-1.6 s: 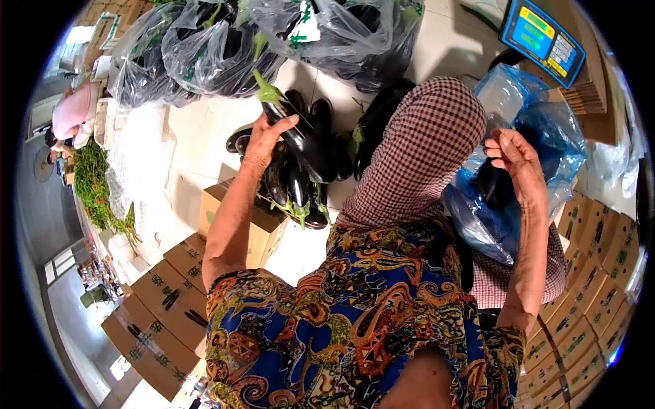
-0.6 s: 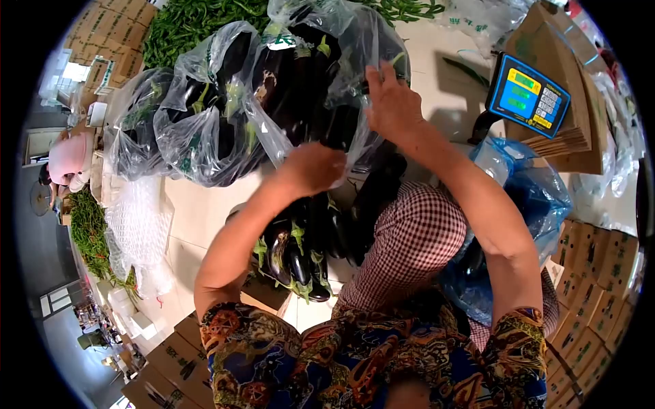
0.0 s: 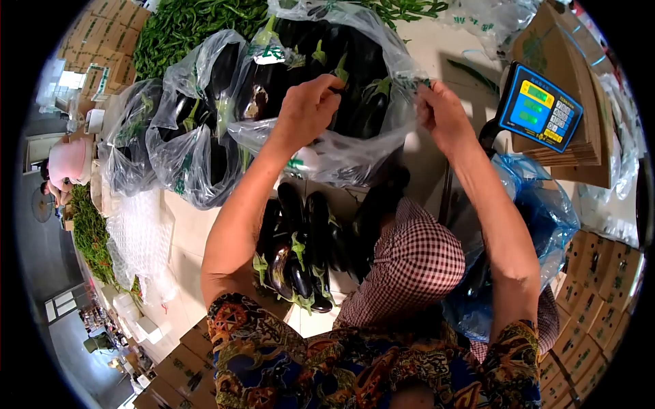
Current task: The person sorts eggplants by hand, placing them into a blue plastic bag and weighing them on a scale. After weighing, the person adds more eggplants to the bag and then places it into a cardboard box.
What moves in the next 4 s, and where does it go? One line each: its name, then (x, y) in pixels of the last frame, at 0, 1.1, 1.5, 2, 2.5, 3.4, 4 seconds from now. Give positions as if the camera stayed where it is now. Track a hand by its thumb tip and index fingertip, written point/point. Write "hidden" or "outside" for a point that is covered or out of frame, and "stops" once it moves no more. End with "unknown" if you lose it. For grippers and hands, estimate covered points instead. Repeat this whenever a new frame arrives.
long eggplant with a tan scar: hidden (310, 84) (303, 85) (294, 91) outside (559, 268) (560, 271)
left hand: (340, 101)/(343, 89) (329, 50)/(314, 45) (318, 44)/(312, 45) (270, 23)/(261, 33) unknown
right hand: (421, 84)/(420, 89) (412, 91)/(409, 105) (421, 102)/(418, 114) (404, 102)/(404, 114) (477, 93)/(436, 98) (588, 251)/(582, 225) (587, 270)/(578, 241)

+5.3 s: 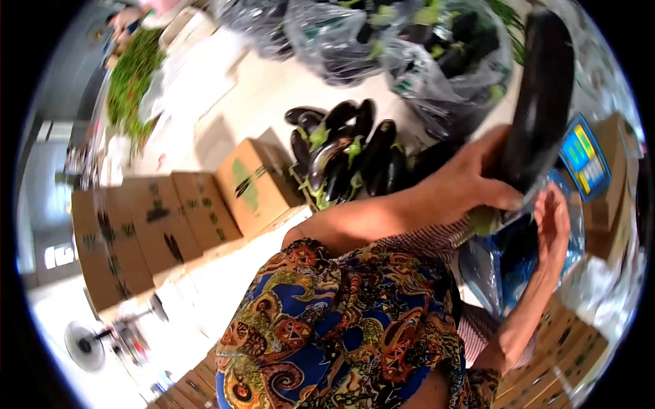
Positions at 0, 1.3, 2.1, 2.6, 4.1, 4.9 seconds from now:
plump glossy eggplant: hidden hidden hidden hidden (495, 18) (401, 134)
left hand: (521, 203)/(529, 139) (237, 286)/(232, 283) (340, 231)/(341, 225) (355, 185)/(356, 176) outside (403, 111)/(395, 109)
right hand: (562, 204)/(550, 185) (503, 206)/(497, 205) (502, 242)/(500, 232) (505, 245)/(502, 239) (514, 223)/(512, 215) (515, 221)/(510, 217)

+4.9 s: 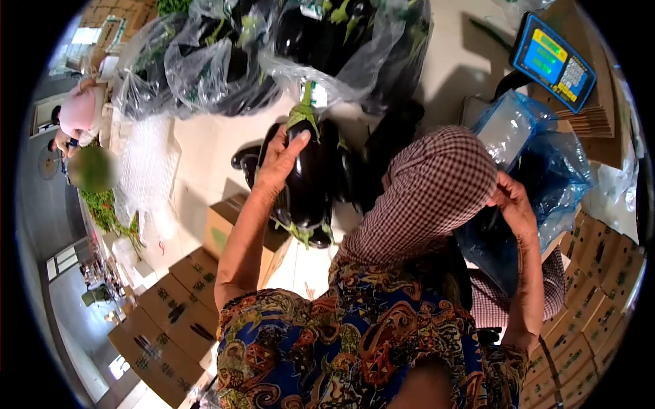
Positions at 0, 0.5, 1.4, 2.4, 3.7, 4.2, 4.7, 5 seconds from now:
clear plastic bag of eggplants: (350, 49) (350, 49) (354, 31) (354, 33) (391, 25) stops
plump glossy eggplant: (306, 172) (318, 186) (348, 123) (348, 123) hidden hidden hidden hidden
long glossy eggplant with green stem: hidden (326, 51) (326, 51) (323, 44) (563, 174) (537, 179) (522, 215) (548, 212)
blue plastic bag: (527, 184) (527, 184) (527, 184) (527, 184) (527, 184) (516, 192) (506, 183) (510, 186)
left hand: (307, 133)/(304, 127) (333, 169)/(312, 148) (383, 93)/(386, 85) (310, 39)/(330, 57) (608, 177)/(594, 155) (586, 177)/(567, 151) (563, 221)/(547, 189) (576, 216)/(568, 179)
right hand: (488, 186)/(481, 182) (488, 182)/(483, 175) (381, 58)/(396, 66) (398, 58)/(403, 72) (593, 184)/(578, 160) (557, 210)/(565, 200) (555, 231)/(560, 230) (559, 230)/(560, 230)

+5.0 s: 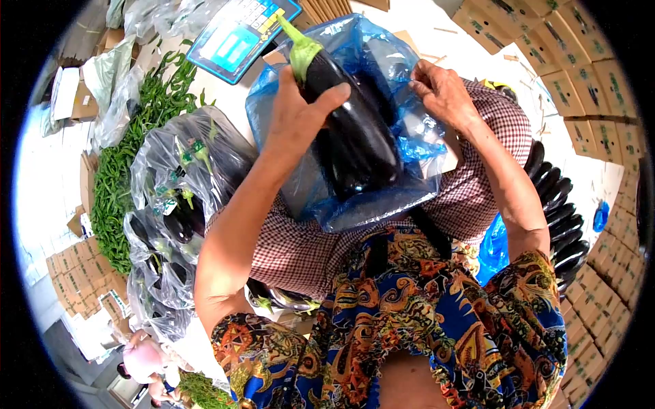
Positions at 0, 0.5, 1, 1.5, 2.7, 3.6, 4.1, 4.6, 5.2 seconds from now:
long glossy eggplant with green stem: (350, 118) (373, 137) stops
blue plastic bag: (350, 125) (347, 123) (341, 124) (335, 124) (326, 125) (328, 132) (328, 132) (326, 133) (344, 139)
left hand: (346, 86)/(319, 75) (377, 103)/(342, 101) (355, 133)/(343, 112) (357, 172)/(356, 142) (365, 192)/(362, 168) (261, 84)/(253, 70) (312, 117)/(309, 105) (298, 111)/(297, 106) (298, 107)/(298, 94)
right hand: (412, 83)/(416, 79) (411, 85)/(416, 88) (421, 64)/(423, 57) (396, 49)/(398, 49) (387, 52)/(388, 51) (377, 38)/(382, 29) (342, 102)/(339, 91) (311, 119)/(313, 99) (314, 109)/(319, 97)

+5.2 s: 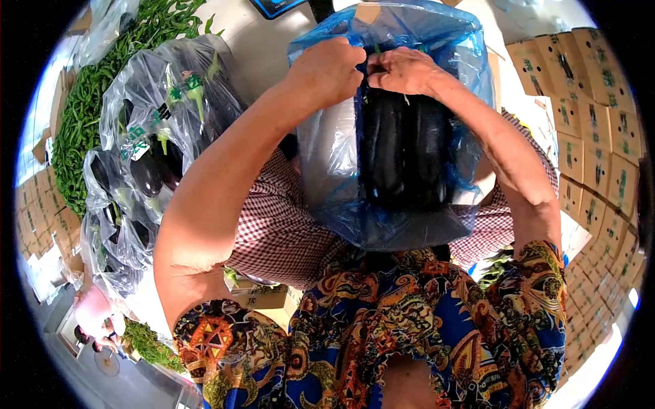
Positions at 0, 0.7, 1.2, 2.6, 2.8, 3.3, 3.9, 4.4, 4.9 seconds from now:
long glossy eggplant with green stem: (429, 145) (429, 145) (441, 160) (433, 150) (427, 146) (427, 144) (424, 148) (402, 149) (402, 149)
dark eggplant with green stem: (385, 145) (395, 142) (433, 122) (376, 120) (376, 124) stops
blue plastic bag: (391, 128) (378, 121) stops
left hand: (354, 73)/(358, 58) (417, 100)/(397, 82) (412, 145)/(435, 95) (385, 178)/(403, 161) (393, 187)/(401, 179) (388, 192)/(394, 185) (391, 138)/(388, 110) (385, 170)/(383, 162) (162, 172)/(157, 170)
right hand: (368, 82)/(372, 69) (403, 55)/(393, 50) (412, 97)/(406, 69) (397, 104)/(409, 57) (391, 90)/(398, 46) (394, 85)/(383, 57) (385, 78)/(386, 57) (377, 83)/(397, 47) (393, 88)/(405, 56)

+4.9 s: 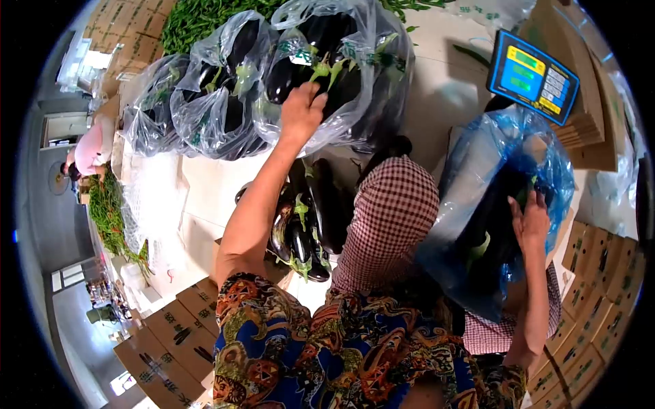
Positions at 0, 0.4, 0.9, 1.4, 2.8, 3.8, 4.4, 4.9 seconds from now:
clear plastic bag of eggplants: (336, 77) (331, 79) (332, 82) (333, 78) (393, 80) stops
long glossy eggplant with green stem: (512, 233) (512, 233) hidden hidden (529, 265) (529, 252) (532, 305) (525, 316)
large dark eggplant: hidden (306, 95) (306, 95) (314, 94) (520, 202) (494, 233) (500, 253) (531, 216)
left hand: (321, 95)/(314, 89) (357, 129)/(339, 106) (331, 103)/(331, 91) (330, 99)/(317, 109) (551, 222)/(520, 188) (502, 230)/(496, 222) (503, 243)/(518, 217) (529, 257)/(537, 238)
right hand: (515, 198)/(532, 185) (410, 121)/(428, 104) (386, 94)/(387, 101) (382, 91)/(380, 103) (541, 227)/(540, 227) (568, 204)/(553, 199) (553, 228)/(536, 240) (539, 253)/(521, 266)

